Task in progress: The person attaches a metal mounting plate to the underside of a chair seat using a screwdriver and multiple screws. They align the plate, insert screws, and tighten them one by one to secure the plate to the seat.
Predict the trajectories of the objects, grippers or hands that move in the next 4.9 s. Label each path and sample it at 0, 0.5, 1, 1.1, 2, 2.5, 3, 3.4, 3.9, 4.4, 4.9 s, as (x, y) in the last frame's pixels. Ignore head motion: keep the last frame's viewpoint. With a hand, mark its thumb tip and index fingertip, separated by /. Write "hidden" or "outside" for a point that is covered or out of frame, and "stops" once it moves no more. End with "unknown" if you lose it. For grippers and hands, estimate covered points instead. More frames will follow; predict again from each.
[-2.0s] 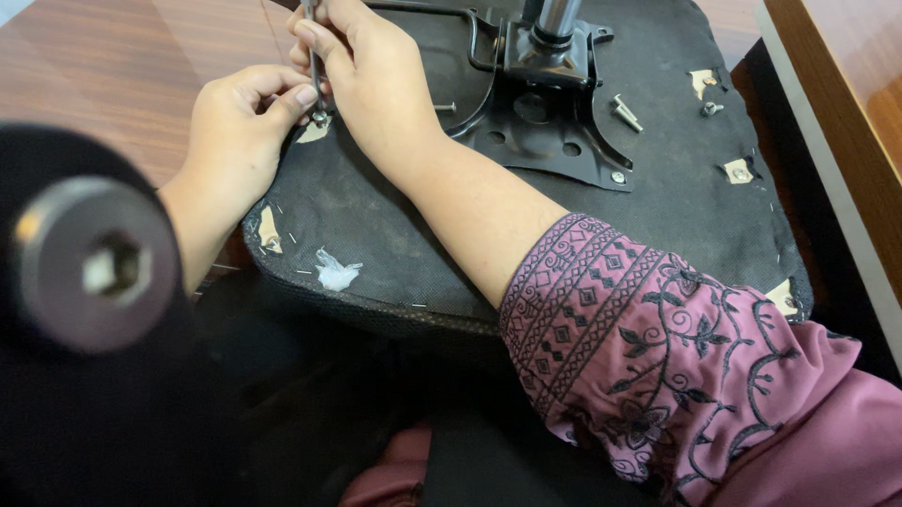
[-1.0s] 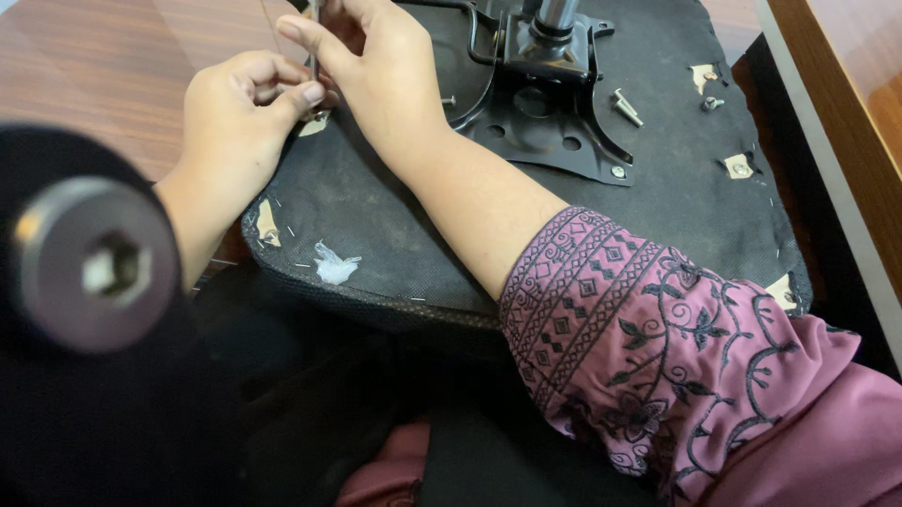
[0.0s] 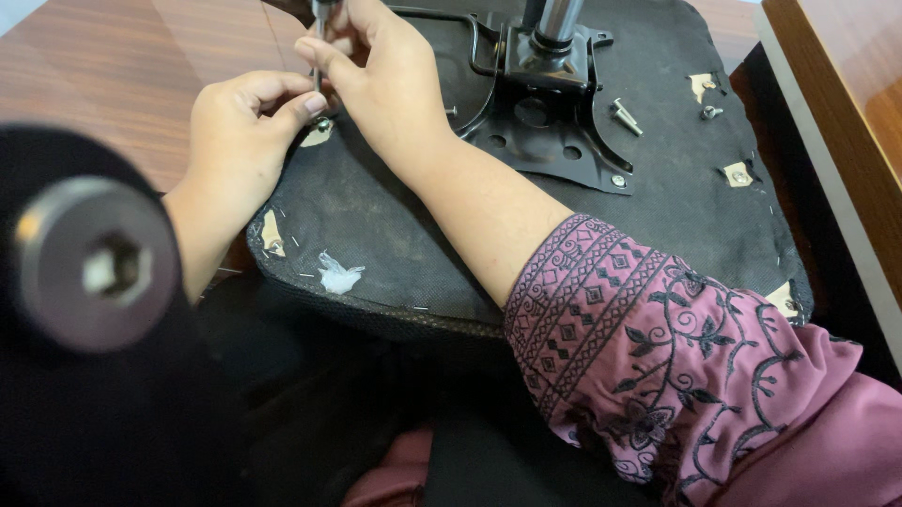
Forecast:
black-handled screwdriver: (321, 20) (328, 36) (341, 21) (341, 22) (333, 9) (332, 11) (334, 17) (333, 15) (330, 15) (334, 8) (332, 4)
left hand: (318, 99)/(321, 88) (315, 90)/(320, 73) (320, 123)/(331, 99) (325, 117)/(319, 87) (322, 123)/(330, 104) (323, 117)/(329, 98) (322, 127)/(342, 102) (336, 117)/(317, 95) (330, 121)/(342, 95) (329, 116)/(325, 101) (329, 115)/(317, 99)
right hand: (301, 49)/(324, 47) (312, 20)/(321, 11) (328, 27)/(345, 28) (329, 27)/(345, 28) (320, 31)/(323, 37) (319, 29)/(329, 51) (325, 31)/(341, 55) (328, 26)/(348, 63) (326, 26)/(343, 58) (322, 24)/(341, 56) (320, 25)/(333, 54)

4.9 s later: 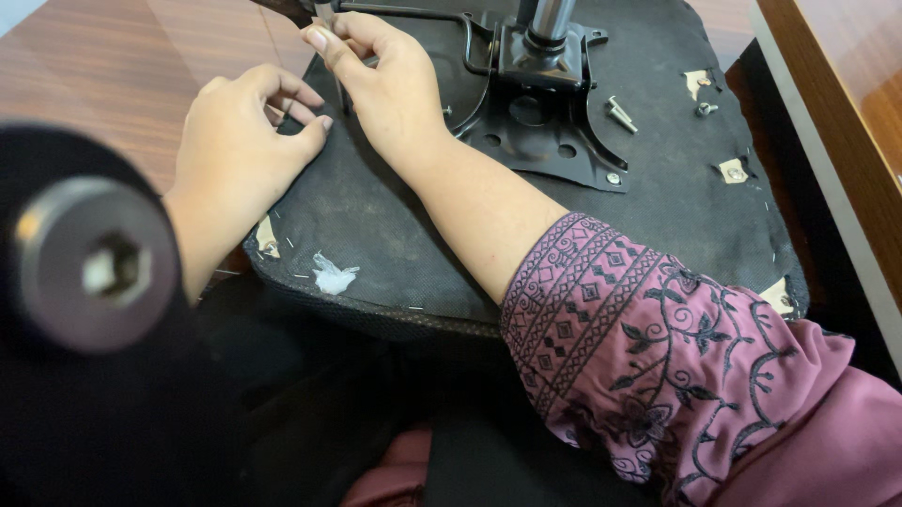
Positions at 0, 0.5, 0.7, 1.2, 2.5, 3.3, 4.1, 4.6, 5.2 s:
black-handled screwdriver: (324, 14) (325, 23) (324, 25) (325, 27) (320, 20) (323, 26) (309, 15) (328, 42) (322, 50)
left hand: (324, 124)/(311, 109) (324, 125)/(312, 104) (319, 128)/(324, 107) (319, 129)/(317, 95) (310, 127)/(320, 104) (323, 125)/(325, 100) (315, 123)/(310, 106) (266, 117)/(283, 82) (287, 104)/(298, 96)
right hand: (313, 35)/(327, 63) (316, 38)/(333, 66) (318, 39)/(335, 69) (319, 40)/(332, 65) (310, 37)/(328, 66) (315, 40)/(330, 63) (302, 38)/(305, 46) (320, 17)/(321, 40) (306, 42)/(310, 56)

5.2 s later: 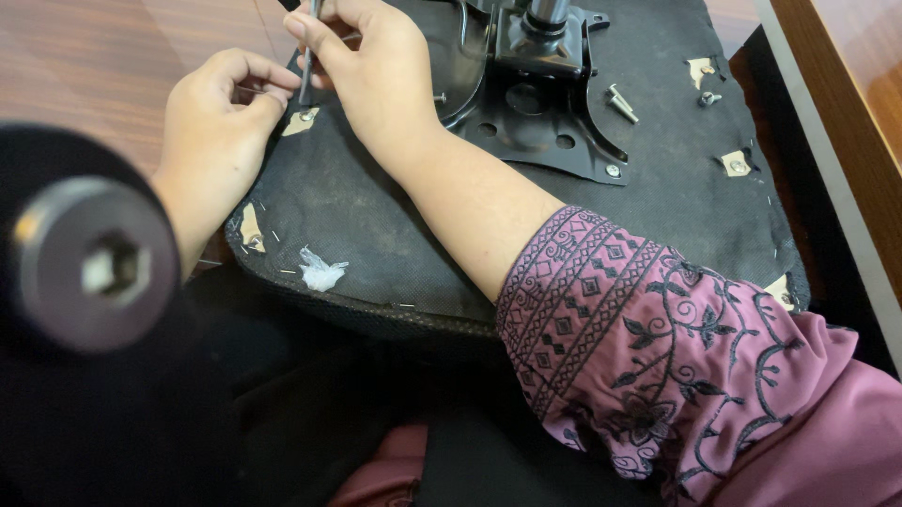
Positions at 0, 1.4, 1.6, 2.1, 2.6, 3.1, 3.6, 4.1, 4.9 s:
black-handled screwdriver: (311, 31) outside outside outside outside outside outside (386, 43) (664, 10)
black chair seat with mounting plate: (516, 151) (516, 151) (516, 151) (516, 151) (516, 151) (516, 151) (516, 151) (516, 151) (495, 135)
left hand: (276, 89)/(287, 81) (271, 4)/(282, 0) (254, 11)/(275, 11) (272, 8)/(290, 13) (271, 11)/(283, 4) (272, 25)/(283, 15) (267, 42)/(266, 31) (328, 109)/(323, 83) (322, 104)/(320, 90)
right hand: (294, 22)/(299, 37) (263, 85)/(276, 66) (264, 84)/(284, 70) (277, 90)/(288, 74) (278, 91)/(292, 71) (287, 98)/(310, 83) (262, 30)/outside (305, 26)/(318, 67) outside

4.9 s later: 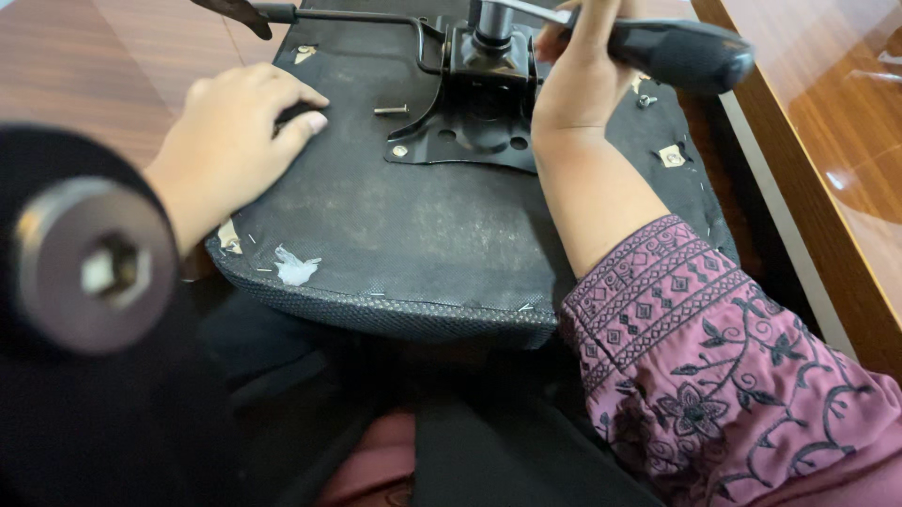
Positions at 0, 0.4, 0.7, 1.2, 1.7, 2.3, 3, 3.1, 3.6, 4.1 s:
black-handled screwdriver: (620, 37) (663, 25) (679, 55) (534, 59) (520, 55) (509, 61) hidden hidden hidden hidden
black chair seat with mounting plate: (476, 146) (476, 153) (478, 153) (476, 157) (478, 169) stops
left hand: (317, 122)/(314, 109) (396, 206)/(399, 130) (396, 207)/(406, 141) (394, 197)/(410, 140) (433, 195)/(423, 122) (434, 196)/(430, 128) (430, 192)/(424, 141) stops
right hand: outside/(557, 14) outside/(606, 1) outside (506, 19)/(520, 25) (496, 51)/(534, 25) (483, 53)/(511, 41) (475, 70)/(480, 87) (473, 71)/(475, 91) (474, 71)/(480, 88) (472, 72)/(481, 86)

